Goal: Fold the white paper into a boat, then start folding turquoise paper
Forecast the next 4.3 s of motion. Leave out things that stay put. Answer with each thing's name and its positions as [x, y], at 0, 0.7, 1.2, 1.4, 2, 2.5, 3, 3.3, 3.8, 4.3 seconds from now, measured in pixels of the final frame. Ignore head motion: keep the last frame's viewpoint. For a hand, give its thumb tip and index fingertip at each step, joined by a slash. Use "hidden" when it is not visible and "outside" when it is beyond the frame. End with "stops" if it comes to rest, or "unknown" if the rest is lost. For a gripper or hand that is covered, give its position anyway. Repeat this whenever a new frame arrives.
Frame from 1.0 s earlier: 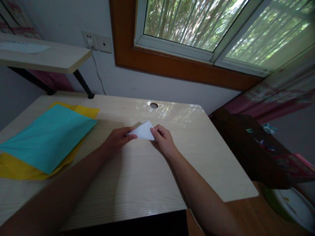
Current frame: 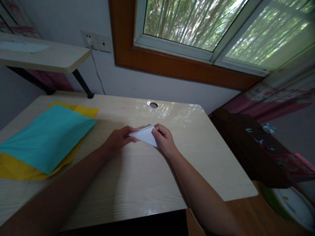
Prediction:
white folded paper: [146, 135] [146, 135] [146, 135] [146, 135] [146, 135] [146, 134] [146, 134] [146, 134] [146, 134] [141, 144]
left hand: [137, 139]/[137, 131] [136, 136]/[138, 130] [136, 134]/[138, 130] [135, 134]/[138, 129] [136, 134]/[137, 129] [136, 134]/[137, 130] [136, 134]/[137, 129] [135, 132]/[136, 130] [137, 134]/[139, 129] [139, 140]/[135, 145]
right hand: [153, 130]/[154, 135] [153, 129]/[153, 135] [153, 129]/[154, 135] [153, 129]/[154, 135] [154, 128]/[154, 131] [153, 127]/[156, 128] [154, 127]/[156, 125] [154, 127]/[155, 125] [153, 129]/[154, 127] [145, 135]/[145, 131]

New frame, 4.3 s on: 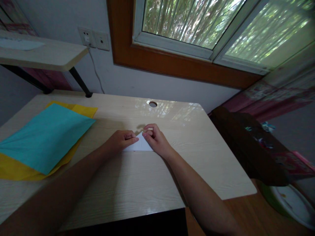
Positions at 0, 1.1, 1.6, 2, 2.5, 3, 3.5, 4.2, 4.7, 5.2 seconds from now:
white folded paper: [140, 144] [138, 136] [138, 131] [138, 127] [137, 127] [136, 128] [135, 137] [142, 130] [141, 127] [141, 127]
left hand: [138, 139]/[134, 144] [134, 132]/[131, 138] [133, 130]/[132, 132] [130, 124]/[129, 120] [130, 125]/[133, 121] [131, 127]/[132, 120] [133, 132]/[133, 129] [137, 138]/[136, 135] [135, 132]/[132, 132] [134, 131]/[130, 133]
right hand: [144, 135]/[144, 130] [146, 141]/[145, 125] [149, 134]/[148, 128] [147, 135]/[147, 135] [139, 145]/[136, 143] [135, 151]/[132, 142] [142, 140]/[142, 138] [149, 128]/[150, 133] [144, 137]/[148, 133] [145, 134]/[148, 134]

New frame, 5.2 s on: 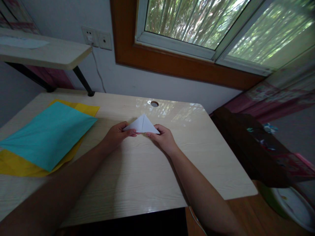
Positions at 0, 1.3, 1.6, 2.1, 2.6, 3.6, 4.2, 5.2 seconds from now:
white folded paper: [143, 126] [139, 136] [138, 138] [140, 138] [139, 137] [136, 134] [136, 135] [135, 136]
left hand: [136, 130]/[132, 132] [138, 133]/[140, 123] [138, 133]/[140, 129] [137, 132]/[138, 130] [137, 131]/[137, 128] [137, 133]/[137, 127] [136, 132]/[134, 130] [136, 131]/[132, 132]
right hand: [147, 134]/[149, 133] [146, 133]/[150, 140] [145, 131]/[148, 136] [148, 129]/[152, 124] [148, 129]/[152, 125] [146, 135]/[149, 132] stops

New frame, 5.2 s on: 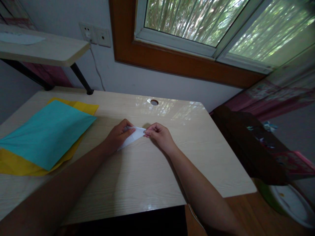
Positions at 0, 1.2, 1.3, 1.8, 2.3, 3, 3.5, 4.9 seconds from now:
white folded paper: [135, 135] [134, 133] [134, 133] [134, 134] [135, 132] [139, 131] [142, 131] [143, 127]
left hand: [135, 129]/[132, 130] [133, 128]/[130, 129] [134, 128]/[130, 129] [133, 128]/[130, 129] [133, 127]/[131, 125] [135, 127]/[133, 124] [136, 126]/[132, 128] [137, 136]/[138, 131]
right hand: [145, 131]/[148, 132] [147, 131]/[147, 129] [147, 131]/[148, 129] [147, 131]/[148, 130] [146, 130]/[147, 126] [145, 130]/[147, 132] [147, 128]/[148, 131] [151, 134]/[146, 132]

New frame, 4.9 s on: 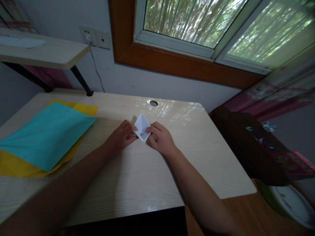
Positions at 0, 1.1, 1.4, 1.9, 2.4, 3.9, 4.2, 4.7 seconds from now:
white folded paper: [142, 128] [139, 128] [137, 132] [140, 130] [142, 131] [138, 134] [136, 138] [136, 144]
left hand: [137, 137]/[138, 132] [137, 135]/[134, 118] [135, 131]/[133, 136] [135, 130]/[134, 118] [138, 142]/[143, 127] [136, 135]/[137, 134] [136, 132]/[134, 136] [137, 134]/[133, 139]
right hand: [150, 135]/[145, 133] [145, 134]/[148, 128] [144, 136]/[144, 128] [148, 130]/[149, 125] [151, 128]/[150, 125] [141, 139]/[139, 137] [142, 136]/[141, 137] [141, 137]/[142, 140]

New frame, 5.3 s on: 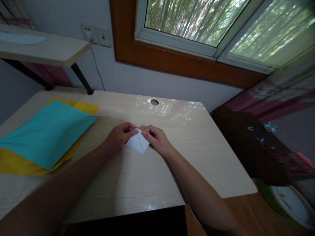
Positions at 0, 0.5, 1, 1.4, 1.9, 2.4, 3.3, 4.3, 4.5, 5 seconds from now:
white folded paper: [139, 141] [144, 135] [143, 138] [143, 140] [147, 134] [140, 131] [136, 132] [131, 131] [131, 132] [135, 131]
left hand: [139, 131]/[138, 130] [140, 135]/[140, 121] [139, 132]/[138, 136] [140, 133]/[140, 135] [143, 145]/[147, 136] [138, 132]/[138, 132] [138, 134]/[139, 131] [127, 121]/[131, 119] [126, 122]/[129, 116] [124, 126]/[131, 122]
right hand: [143, 133]/[145, 137] [148, 127]/[149, 133] [146, 130]/[147, 135] [146, 130]/[148, 135] [150, 125]/[149, 123] [150, 126]/[147, 125] [143, 133]/[142, 133] [144, 137]/[142, 140] [144, 138]/[143, 141] [150, 134]/[148, 136]

